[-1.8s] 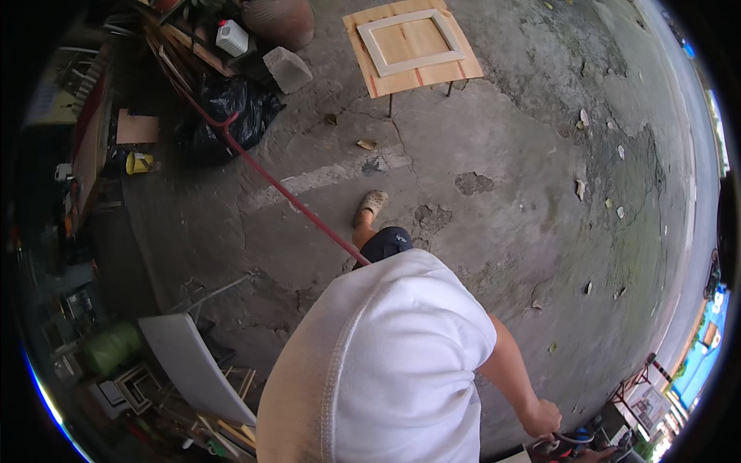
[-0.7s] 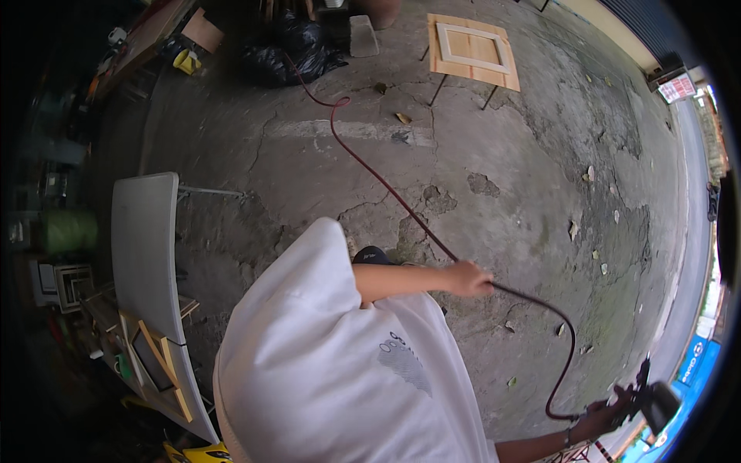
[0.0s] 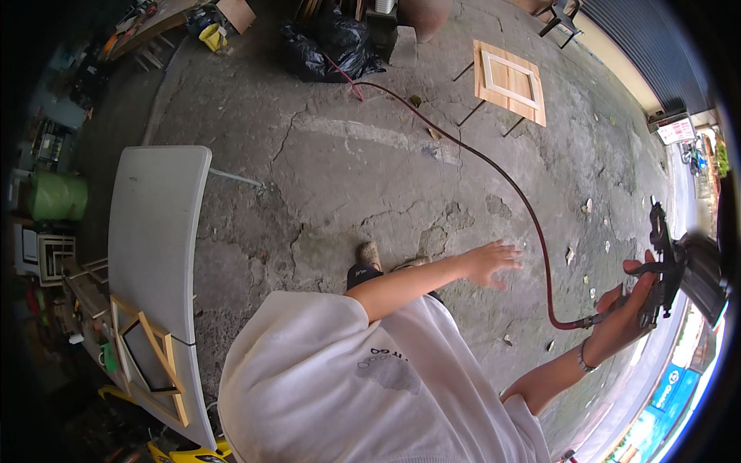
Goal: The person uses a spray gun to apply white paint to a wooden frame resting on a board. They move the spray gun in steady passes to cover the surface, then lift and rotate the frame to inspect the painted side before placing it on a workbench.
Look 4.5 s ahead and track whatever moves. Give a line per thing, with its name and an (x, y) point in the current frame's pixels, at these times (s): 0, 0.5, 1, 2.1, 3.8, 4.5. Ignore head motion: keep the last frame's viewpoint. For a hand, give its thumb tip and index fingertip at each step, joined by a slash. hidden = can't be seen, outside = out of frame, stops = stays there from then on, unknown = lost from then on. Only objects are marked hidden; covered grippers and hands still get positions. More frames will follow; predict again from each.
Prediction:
metal spray gun with paint cup: (678, 269) (688, 230) (664, 193) (627, 283) (622, 173) (595, 139)
red air hose: (492, 164) (496, 175) (517, 142) (526, 140) (450, 177) (482, 139)
left hand: (505, 286)/(523, 261) (579, 265)/(594, 274) (588, 260)/(589, 260) (577, 234)/(573, 231) (419, 126)/(399, 127) (455, 100)/(442, 99)
right hand: (653, 273)/(651, 252) (659, 246)/(653, 225) (635, 252)/(619, 221) (623, 244)/(618, 213) (607, 169)/(603, 176) (583, 139)/(581, 144)

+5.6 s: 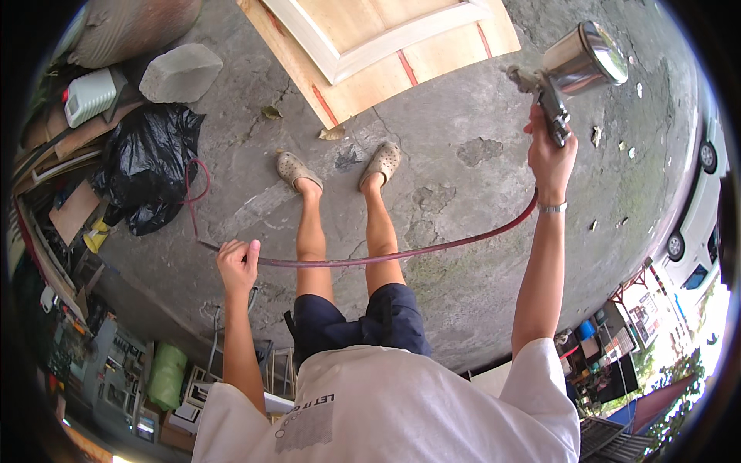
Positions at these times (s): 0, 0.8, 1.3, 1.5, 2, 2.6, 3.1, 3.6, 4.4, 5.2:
metal spray gun with paint cup: (562, 79) (549, 85) (451, 120) (422, 140) (465, 90) (572, 55) (600, 52) (473, 69) (458, 49) (602, 105)
red air hose: (365, 260) (354, 267) (322, 286) (321, 291) (332, 274) (366, 239) (367, 238) (322, 278) (313, 269) (365, 221)
left hand: (257, 240)/(246, 257) (237, 237)/(232, 255) (217, 247)/(215, 264) (215, 249)/(213, 266) (228, 242)/(222, 262) (248, 226)/(242, 243) (244, 225)/(239, 242) (208, 245)/(208, 261) (200, 235)/(197, 253) (261, 222)/(253, 236)
right hand: (535, 108)/(531, 115) (520, 117)/(518, 120) (424, 174)/(433, 173) (399, 199)/(408, 195) (442, 140)/(449, 143) (545, 77)/(545, 84) (572, 66)/(567, 77) (448, 119)/(455, 124) (436, 97)/(445, 108) (578, 105)/(571, 105)

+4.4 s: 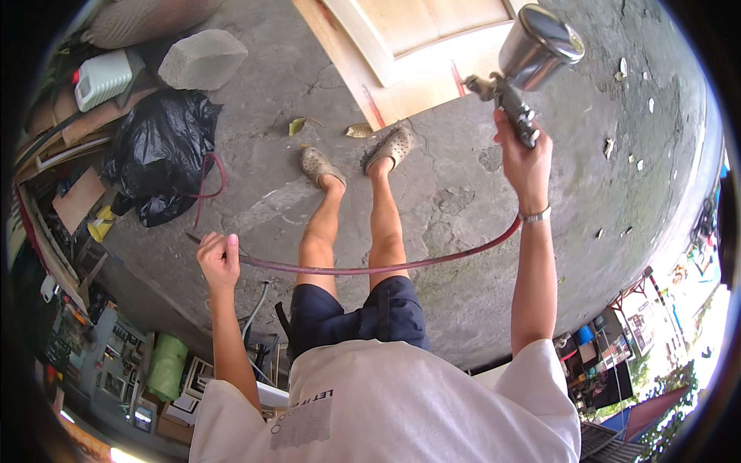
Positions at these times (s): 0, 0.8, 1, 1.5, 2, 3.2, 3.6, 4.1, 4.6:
metal spray gun with paint cup: (520, 72) (629, 132) (617, 146) (623, 156) (629, 226) (599, 335) (604, 312) (683, 282) hidden
red air hose: (353, 271) (398, 222) (399, 222) (400, 218) (478, 143) (415, 172) (411, 176) (377, 425) (99, 382)
left hand: (233, 233)/(228, 251) (294, 219)/(284, 234) (306, 229)/(296, 236) (309, 228)/(300, 226) (435, 171)/(428, 160) (561, 348)/(568, 304) (570, 316)/(573, 262) (586, 444)/(534, 117) unknown
right hand: (497, 115)/(500, 124) (608, 130)/(600, 128) (599, 143)/(592, 140) (603, 155)/(595, 152) (599, 238)/(585, 206) (529, 368)/(552, 315) (541, 335)/(539, 292) (504, 406)/(530, 385) (384, 452)/(386, 445)

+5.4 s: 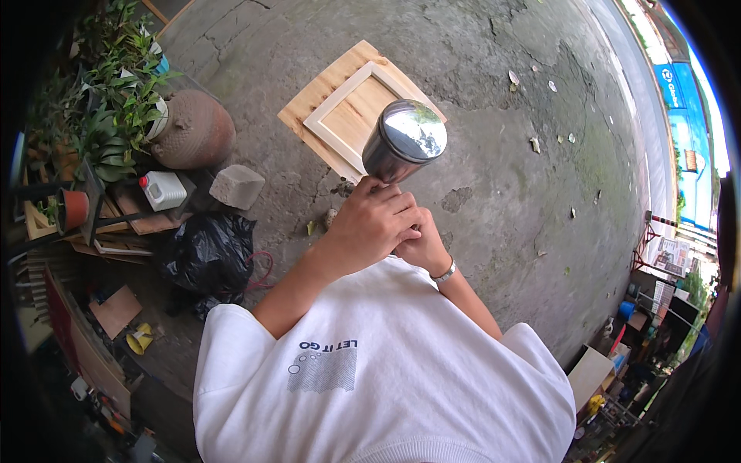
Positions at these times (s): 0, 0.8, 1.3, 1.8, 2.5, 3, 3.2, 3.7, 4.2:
metal spray gun with paint cup: (396, 150) (391, 156) (394, 147) (450, 106) (492, 91) (512, 94) (506, 93) (504, 95) (527, 101)
red air hose: (266, 266) (267, 260) (261, 258) (286, 282) (285, 274) (317, 244) (314, 242) (320, 238) (351, 230)
left hand: (416, 234)/(417, 221) (406, 234)/(409, 224) (408, 236)/(411, 220) (381, 188)/(383, 172) (443, 205)/(444, 195) (456, 214)/(459, 191) (455, 207)/(462, 191) (456, 197)/(463, 196) (462, 197)/(473, 206)
right hand: (386, 235)/(381, 219) (382, 237)/(381, 225) (380, 231)/(381, 217) (422, 161)/(414, 148) (471, 137)/(450, 128) (489, 134)/(471, 127) (477, 140)/(464, 140) (475, 140)/(463, 132) (490, 142)/(480, 133)

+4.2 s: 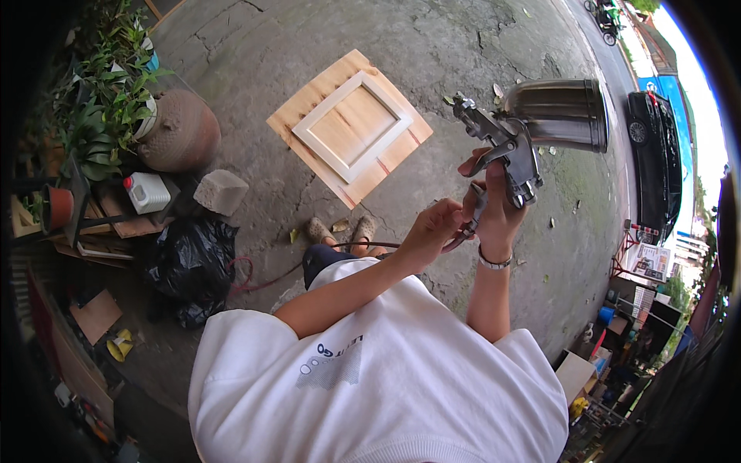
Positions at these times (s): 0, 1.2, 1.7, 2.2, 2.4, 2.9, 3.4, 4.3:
metal spray gun with paint cup: (527, 125) (521, 144) (490, 150) (511, 152) (544, 133) (506, 118) (437, 143) (400, 177)
red air hose: (353, 243) (348, 241) (393, 238) (360, 227) (393, 254) (383, 239) (367, 266) (361, 278)
left hand: (457, 212)/(467, 220) (452, 218)/(461, 226) (429, 222)/(442, 224) (434, 238)/(440, 254) (381, 248)/(379, 257) (295, 233)/(290, 246) (281, 246)/(277, 261) (281, 250)/(277, 264)
right hand: (491, 162)/(480, 153) (478, 175)/(470, 173) (439, 184)/(447, 172) (464, 178)/(467, 163) (514, 152)/(512, 145) (490, 135)/(490, 141) (429, 166)/(432, 168) (398, 202)/(402, 202)

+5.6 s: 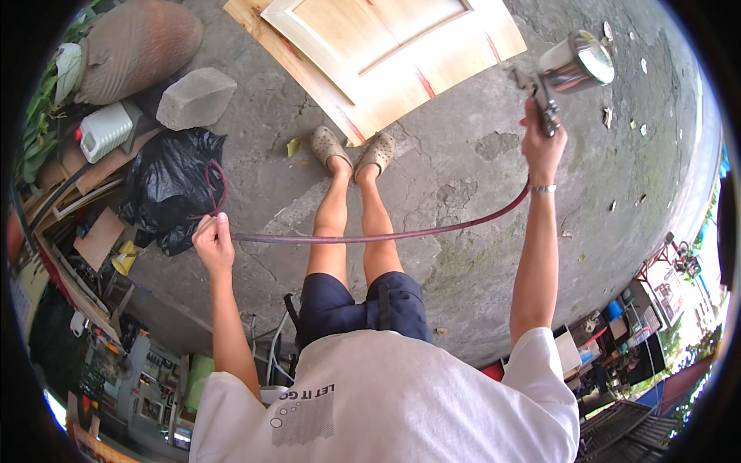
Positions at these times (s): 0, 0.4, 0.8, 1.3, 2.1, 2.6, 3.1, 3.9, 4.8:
metal spray gun with paint cup: (558, 76) (475, 118) (420, 148) (552, 58) (531, 53) (430, 116) (475, 101) (605, 104) (638, 29)
red air hose: (359, 238) (342, 265) (341, 283) (356, 228) (352, 245) (334, 277) (341, 260) (382, 199) (354, 168)
left hand: (221, 212)/(221, 232) (212, 217)/(213, 237) (213, 220)/(214, 239) (223, 214)/(222, 235) (211, 215)/(212, 236) (202, 225)/(204, 245) (213, 219)/(212, 239) (239, 205)/(234, 222) (236, 198)/(216, 196)
right hand: (528, 102)/(529, 104) (449, 161)/(460, 168) (414, 200)/(423, 192) (528, 81)/(528, 91) (508, 88)/(511, 94) (415, 169)/(427, 170) (455, 150)/(460, 148) (580, 102)/(573, 102) (603, 28)/(594, 33)

